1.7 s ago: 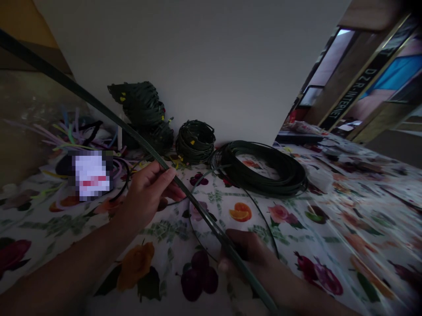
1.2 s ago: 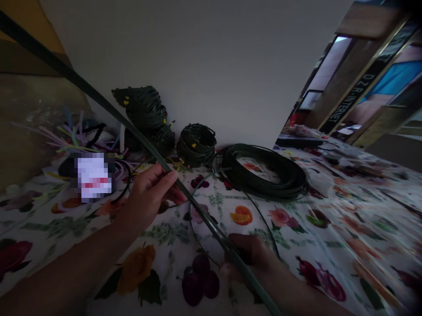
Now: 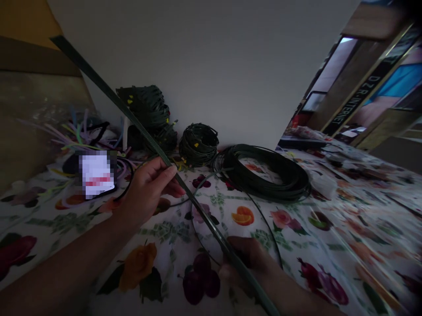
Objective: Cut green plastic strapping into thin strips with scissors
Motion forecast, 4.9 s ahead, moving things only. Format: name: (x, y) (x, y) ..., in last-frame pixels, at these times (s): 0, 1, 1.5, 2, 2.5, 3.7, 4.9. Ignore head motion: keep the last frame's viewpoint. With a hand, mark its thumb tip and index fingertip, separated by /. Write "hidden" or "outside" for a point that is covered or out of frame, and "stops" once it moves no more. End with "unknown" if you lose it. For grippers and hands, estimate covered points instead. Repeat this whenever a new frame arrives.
green-handled scissors: (224, 243) (226, 242) (226, 244) (233, 250) (228, 246) (224, 245) (226, 249)
green strapping length, split into strips: (178, 178) (184, 184) (182, 182) (182, 181) (174, 174) (180, 184) (190, 194)
left hand: (180, 168)/(174, 175) (187, 174)/(179, 181) (181, 169)/(176, 175) (175, 166)/(173, 168) (170, 162)/(165, 165) (173, 165)/(166, 173) (187, 176)/(179, 183)
right hand: (216, 268)/(231, 272) (218, 269)/(231, 277) (213, 265)/(229, 272) (224, 265)/(241, 266) (223, 269)/(233, 268) (215, 273)/(229, 279) (219, 276)/(225, 283)

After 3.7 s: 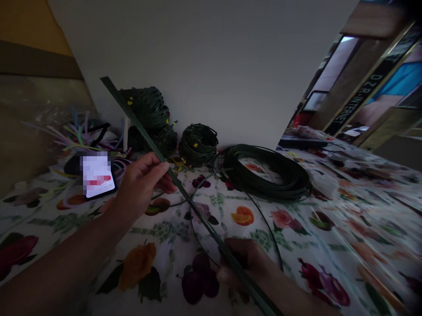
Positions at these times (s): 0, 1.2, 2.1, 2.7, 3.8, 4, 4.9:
green strapping length, split into strips: (178, 183) (188, 193) (189, 192) (189, 198) (185, 195) (188, 194) (192, 199)
left hand: (171, 165)/(165, 172) (185, 176)/(178, 183) (185, 173)/(178, 180) (186, 174)/(180, 180) (171, 162)/(164, 170) (176, 166)/(169, 174) (179, 168)/(171, 176)
right hand: (213, 272)/(227, 278) (216, 275)/(223, 283) (212, 262)/(227, 273) (211, 272)/(223, 274) (212, 270)/(225, 271) (215, 267)/(225, 272) (212, 266)/(231, 270)

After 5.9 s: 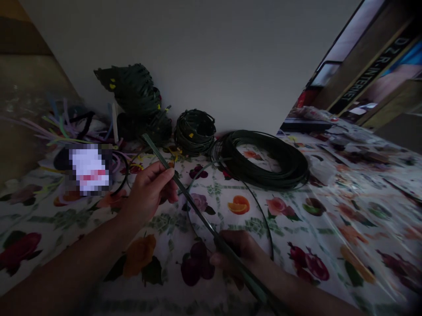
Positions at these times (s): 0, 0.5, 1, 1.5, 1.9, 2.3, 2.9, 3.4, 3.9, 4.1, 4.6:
green strapping length, split into strips: (190, 200) (193, 202) (193, 203) (187, 201) (191, 202) (190, 203) (194, 210) (193, 211) (192, 207) (188, 202) (191, 206)
left hand: (179, 170)/(170, 179) (182, 175)/(175, 185) (181, 175)/(175, 185) (171, 166)/(165, 175) (180, 171)/(172, 183) (179, 172)/(170, 184) (185, 178)/(177, 191) (185, 178)/(176, 191) (179, 171)/(171, 182) (171, 166)/(166, 172) (173, 167)/(166, 178)
right hand: (207, 258)/(222, 263) (211, 258)/(221, 262) (207, 257)/(222, 262) (206, 260)/(220, 262) (208, 265)/(220, 261) (205, 260)/(221, 264) (210, 267)/(220, 261) (204, 259)/(220, 260) (204, 262)/(222, 264) (206, 265)/(222, 263) (208, 266)/(220, 261)

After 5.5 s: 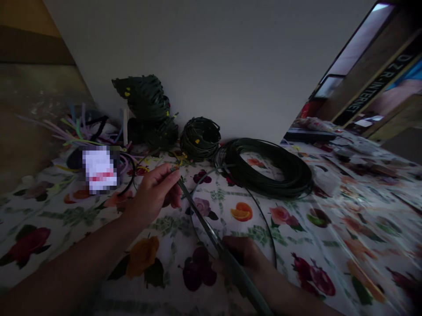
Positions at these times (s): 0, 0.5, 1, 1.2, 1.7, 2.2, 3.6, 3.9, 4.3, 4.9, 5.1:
green-handled scissors: (220, 246) (221, 246) (220, 246) (221, 246) (220, 246) (221, 247) (219, 246) (219, 244) (220, 245) (221, 239) (222, 235)
green strapping length, split into strips: (194, 206) (196, 208) (196, 206) (194, 202) (196, 205) (196, 206) (199, 209) (200, 208) (200, 209) (205, 208) (214, 216)
left hand: (186, 172)/(175, 184) (187, 176)/(180, 187) (188, 177)/(180, 187) (183, 171)/(178, 184) (187, 176)/(179, 190) (185, 176)/(178, 191) (188, 182)/(181, 199) (189, 183)/(182, 201) (190, 184)/(182, 201) (195, 187)/(191, 206) (206, 199)/(205, 213)
right hand: (210, 268)/(225, 270) (212, 268)/(219, 268) (209, 262)/(222, 270) (209, 263)/(224, 268) (211, 266)/(222, 269) (208, 266)/(225, 272) (209, 269)/(222, 266) (210, 265)/(219, 267) (208, 263)/(226, 270) (212, 255)/(226, 258) (213, 249)/(229, 253)

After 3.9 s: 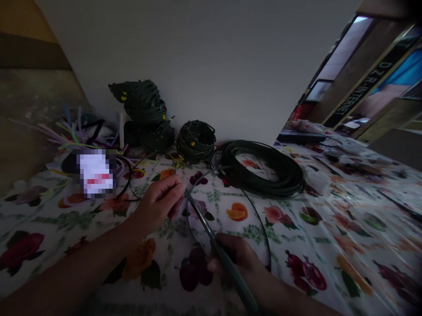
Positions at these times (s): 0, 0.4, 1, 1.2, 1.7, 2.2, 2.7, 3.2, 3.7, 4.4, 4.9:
green-handled scissors: (215, 243) (215, 244) (216, 238) (218, 235) (218, 237) (219, 235) (220, 232) (238, 197) (251, 197) (273, 191) (317, 183)
green strapping length, split into strips: (195, 208) (196, 209) (200, 208) (209, 216) (208, 218) (211, 221) (213, 222) (227, 227) (233, 240) (267, 275) (285, 270)
left hand: (185, 183)/(178, 201) (186, 184)/(178, 202) (190, 187)/(187, 207) (201, 199)/(201, 213) (202, 202)/(198, 213) (204, 207)/(202, 217) (204, 206)/(203, 212) (203, 200)/(199, 206) (213, 195)/(206, 197) (277, 257)/(256, 242) (283, 268)/(274, 258)
right hand: (206, 264)/(215, 266) (204, 261)/(222, 268) (207, 254)/(221, 257) (209, 249)/(225, 252) (207, 248)/(226, 253) (206, 248)/(223, 246) (209, 238)/(227, 244) (230, 201)/(236, 215) (243, 194)/(241, 207) (264, 187)/(260, 200) (304, 177)/(293, 190)

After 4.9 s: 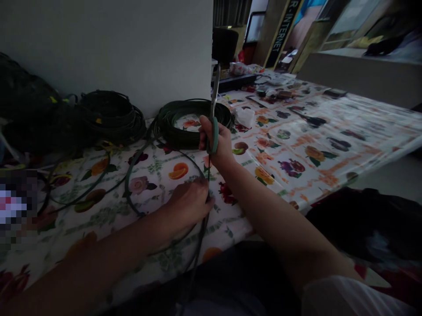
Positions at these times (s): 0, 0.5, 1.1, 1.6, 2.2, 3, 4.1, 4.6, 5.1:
green-handled scissors: (213, 117) (235, 107) (222, 114) (201, 124) (173, 144) (202, 130) (220, 111) (216, 114) (214, 112)
green strapping length, split into strips: (208, 197) (169, 183) (97, 152) outside (72, 191) (95, 203) (94, 196) stops
thin curved green strip: (89, 190) (89, 190) (89, 190) (89, 190) (89, 190) (89, 190) (87, 190) (108, 185) (97, 196)
left hand: (213, 196)/(207, 193) (182, 178)/(176, 181) (119, 145)/(133, 150) (61, 121)/(78, 125) (108, 159)/(114, 159) (122, 163)/(127, 168) (81, 184)/(69, 190) (85, 199)/(84, 199) (72, 201)/(62, 213)
right hand: (201, 116)/(202, 132) (225, 103)/(218, 119) (215, 111)/(211, 126) (191, 128)/(195, 141) (182, 155)/(183, 153) (204, 137)/(204, 130) (208, 128)/(214, 121) (205, 130)/(210, 124) (204, 133)/(208, 126)

